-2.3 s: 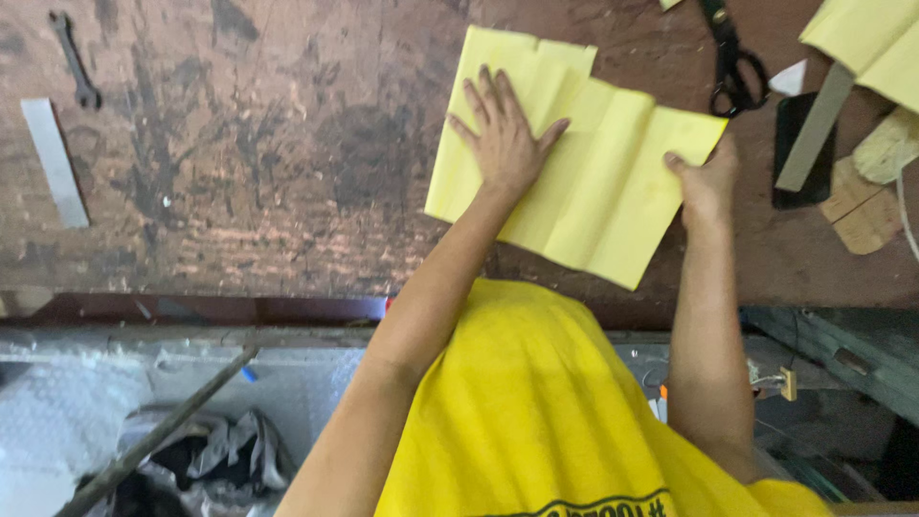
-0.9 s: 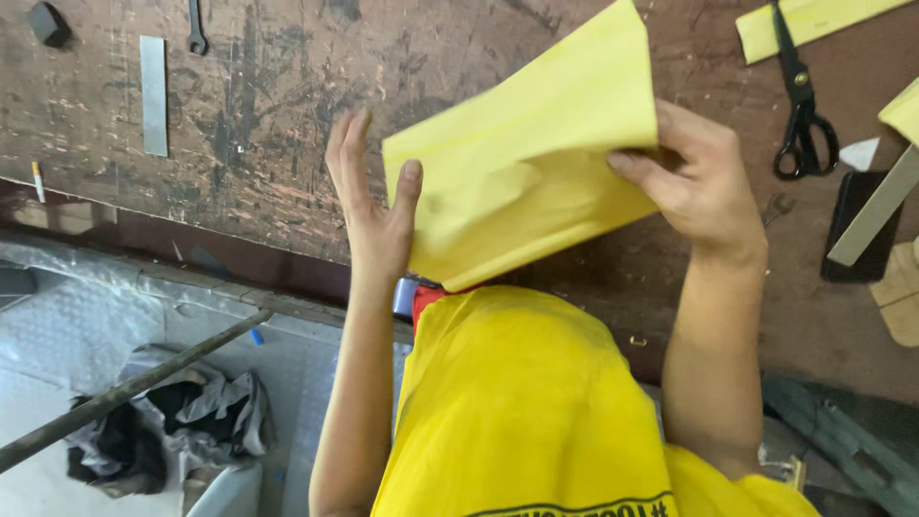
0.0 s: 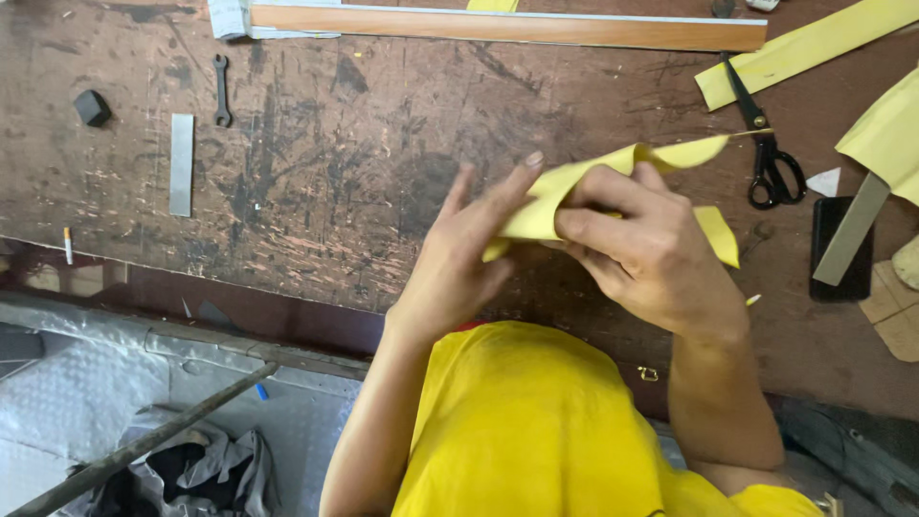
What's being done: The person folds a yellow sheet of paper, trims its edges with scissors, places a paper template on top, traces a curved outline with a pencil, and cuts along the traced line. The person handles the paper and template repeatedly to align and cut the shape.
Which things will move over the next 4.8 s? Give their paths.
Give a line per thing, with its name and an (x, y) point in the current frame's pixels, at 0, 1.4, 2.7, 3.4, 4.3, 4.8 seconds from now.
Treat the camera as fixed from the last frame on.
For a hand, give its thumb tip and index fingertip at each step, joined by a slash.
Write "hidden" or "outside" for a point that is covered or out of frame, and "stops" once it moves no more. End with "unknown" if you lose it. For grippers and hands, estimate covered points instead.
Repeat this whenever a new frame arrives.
yellow paper sheet: (589, 187) (590, 204) (606, 212) (586, 202) (554, 246) (562, 243)
left hand: (529, 255)/(534, 171) (491, 250)/(497, 227) (496, 238)/(486, 212) (526, 262)/(522, 264) (531, 278)/(515, 282) (497, 269)/(519, 256)
right hand: (561, 244)/(563, 227) (634, 226)/(629, 215) (643, 253)/(652, 218) (668, 239)/(682, 197) (611, 292)/(604, 271) (594, 273)/(599, 247)

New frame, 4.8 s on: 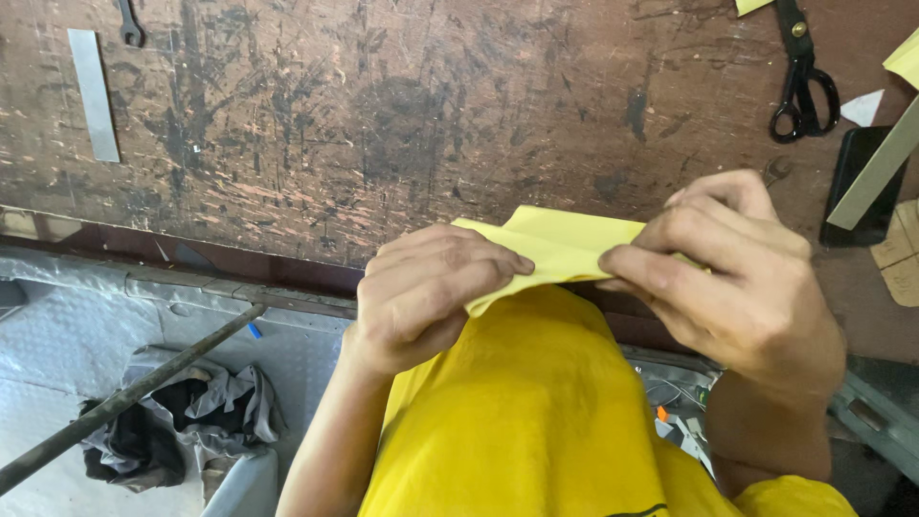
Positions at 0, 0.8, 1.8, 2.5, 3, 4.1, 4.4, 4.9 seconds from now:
yellow paper sheet: (560, 247) (543, 244) (662, 120) (775, 241) (716, 133) (536, 129) (482, 178) (481, 138)
left hand: (475, 275)/(502, 272) (484, 251)/(498, 195) (539, 220)/(513, 174) (612, 385)/(619, 390) (557, 202)/(522, 143) (408, 160)/(349, 109) (320, 200)/(259, 158) (398, 117)/(392, 92)
right hand: (598, 282)/(608, 255) (574, 225)/(572, 201) (822, 43)/(816, 21) outside (916, 74)/outside (672, 95)/(673, 89) (654, 181)/(653, 173) (556, 91)/(566, 95)

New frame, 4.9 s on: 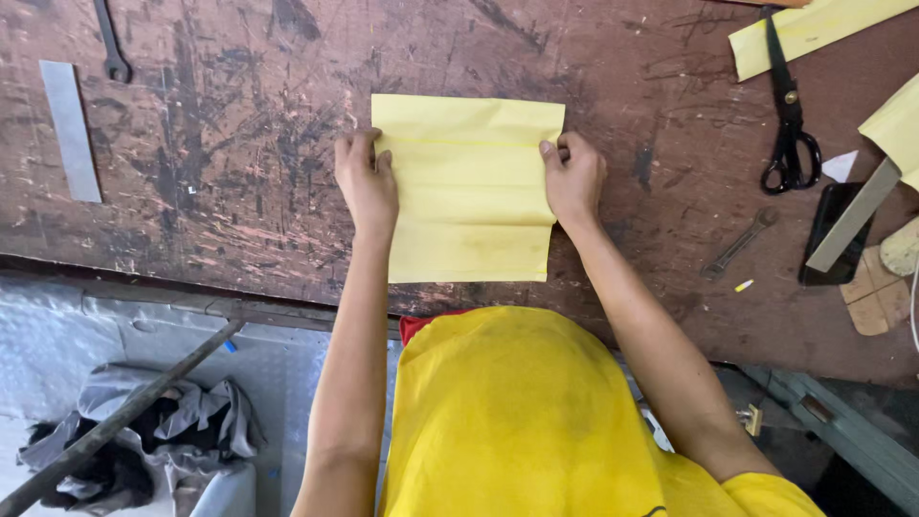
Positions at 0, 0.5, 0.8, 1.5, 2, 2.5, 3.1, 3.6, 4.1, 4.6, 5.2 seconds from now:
yellow paper sheet: (468, 187) (473, 182) (470, 183) (464, 185) (465, 181) (474, 185) (469, 179) (463, 171) (467, 166) (463, 171) (447, 142)
left hand: (383, 159)/(378, 135) (393, 165)/(393, 135) (400, 172)/(387, 133) (427, 159)/(388, 133) (424, 161)/(386, 134) (428, 160)/(387, 135) (446, 153)/(414, 110) (502, 135)/(478, 99) (433, 101)/(390, 74) (394, 118)/(379, 66) (363, 86)/(338, 33)
right hand: (546, 146)/(556, 150) (540, 147)/(547, 109) (536, 147)/(540, 111) (491, 136)/(498, 100) (477, 135)/(496, 99) (536, 150)/(553, 106) (544, 156)/(560, 101) (543, 151)/(556, 97) (544, 148)/(558, 95) (545, 126)/(561, 75) (586, 106)/(609, 31)

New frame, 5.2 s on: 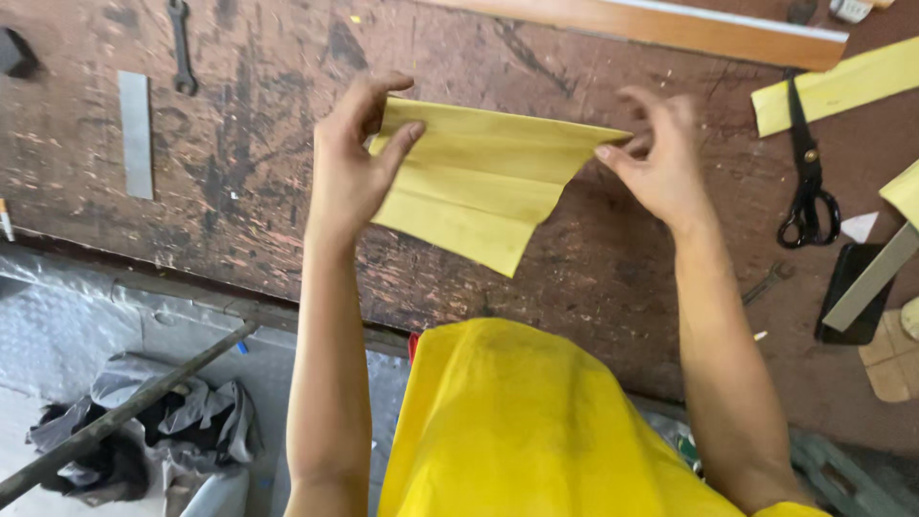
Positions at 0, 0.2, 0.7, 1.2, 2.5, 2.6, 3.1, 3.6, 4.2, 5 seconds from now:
yellow paper sheet: (481, 175) (541, 175) (625, 212) (625, 228) (711, 352) (710, 361) (710, 397) (696, 356) (648, 305) (612, 303)
left hand: (419, 126)/(405, 86) (512, 219)/(530, 182) (594, 330)/(615, 308) (544, 222)/(526, 183) (765, 448)/(812, 421) (746, 453)/(789, 430) (738, 479)/(765, 486) (724, 442)/(748, 427) (695, 421)/(739, 398) (582, 247)/(571, 236)
right hand: (602, 154)/(622, 95) (667, 171)/(723, 104) (644, 287)/(709, 250) (668, 287)/(721, 261) (806, 444)/(845, 435) (805, 458)/(836, 447) (799, 478)/(811, 481) (822, 450)/(825, 440) (794, 459)/(809, 420) (698, 352)/(700, 337)

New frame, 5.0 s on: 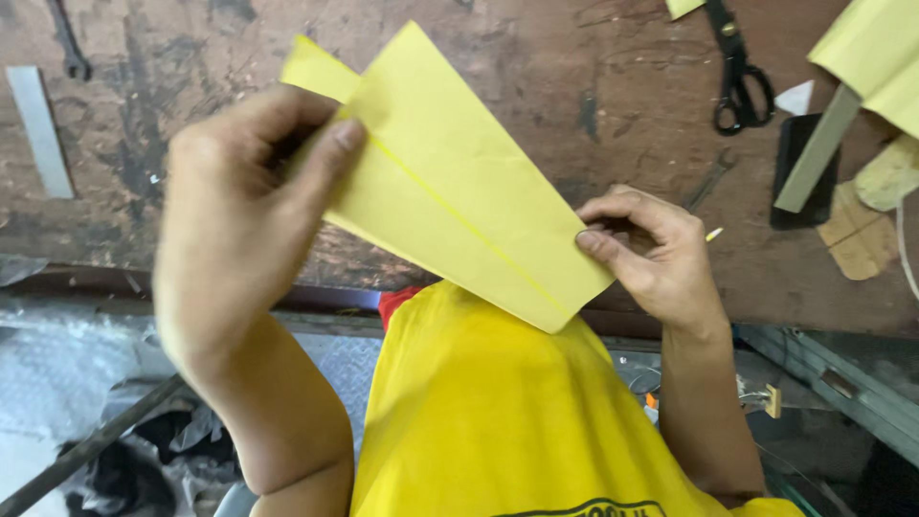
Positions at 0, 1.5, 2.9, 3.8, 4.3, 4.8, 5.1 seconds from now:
yellow paper sheet: (452, 194) (395, 173) (406, 170) (403, 172) (397, 167) (360, 177) (382, 165)
left hand: (356, 118)/(351, 112) (486, 142)/(472, 100) (349, 172)/(319, 143) unknown
right hand: (580, 237)/(578, 219) (511, 223)/(511, 187) (482, 203)/(481, 151) (499, 211)/(490, 157) (506, 213)/(496, 159) (478, 216)/(465, 164) (484, 210)/(472, 155)

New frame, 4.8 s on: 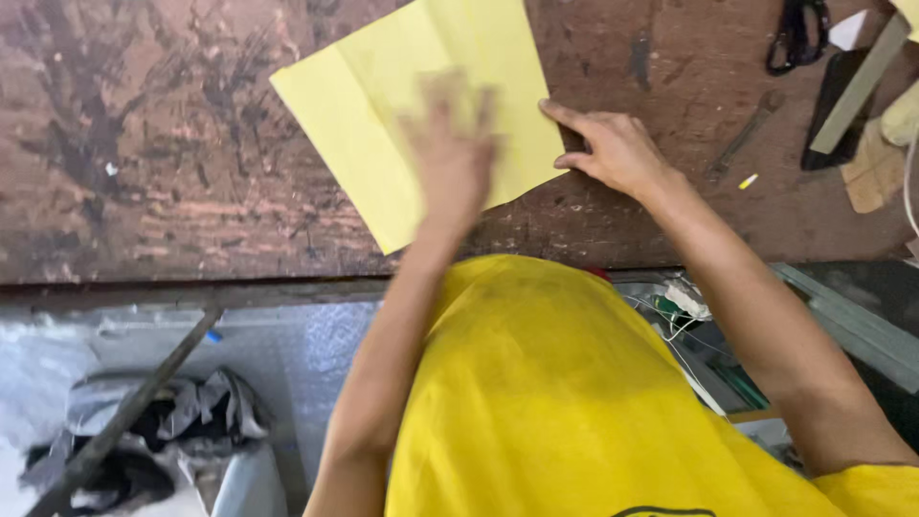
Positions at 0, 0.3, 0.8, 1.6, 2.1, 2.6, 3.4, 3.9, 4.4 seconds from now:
yellow paper sheet: (424, 115) (448, 98) (465, 99) (459, 89) (459, 98) (466, 107) (516, 78) (476, 120) (460, 141)
left hand: (489, 140)/(480, 80) (472, 108)/(439, 65) (432, 100)/(386, 68) (484, 81)/(458, 33) (564, 21)/outside (555, 22)/outside (394, 137)/(334, 107) (575, 108)/(544, 61) (433, 225)/(372, 239)
right hand: (561, 165)/(553, 100) (571, 158)/(563, 88) (578, 156)/(573, 87) (583, 160)/(579, 91) (591, 162)/(587, 96) (601, 3)/outside (639, 33)/(648, 15) (578, 230)/(584, 222) (554, 77)/(573, 12)

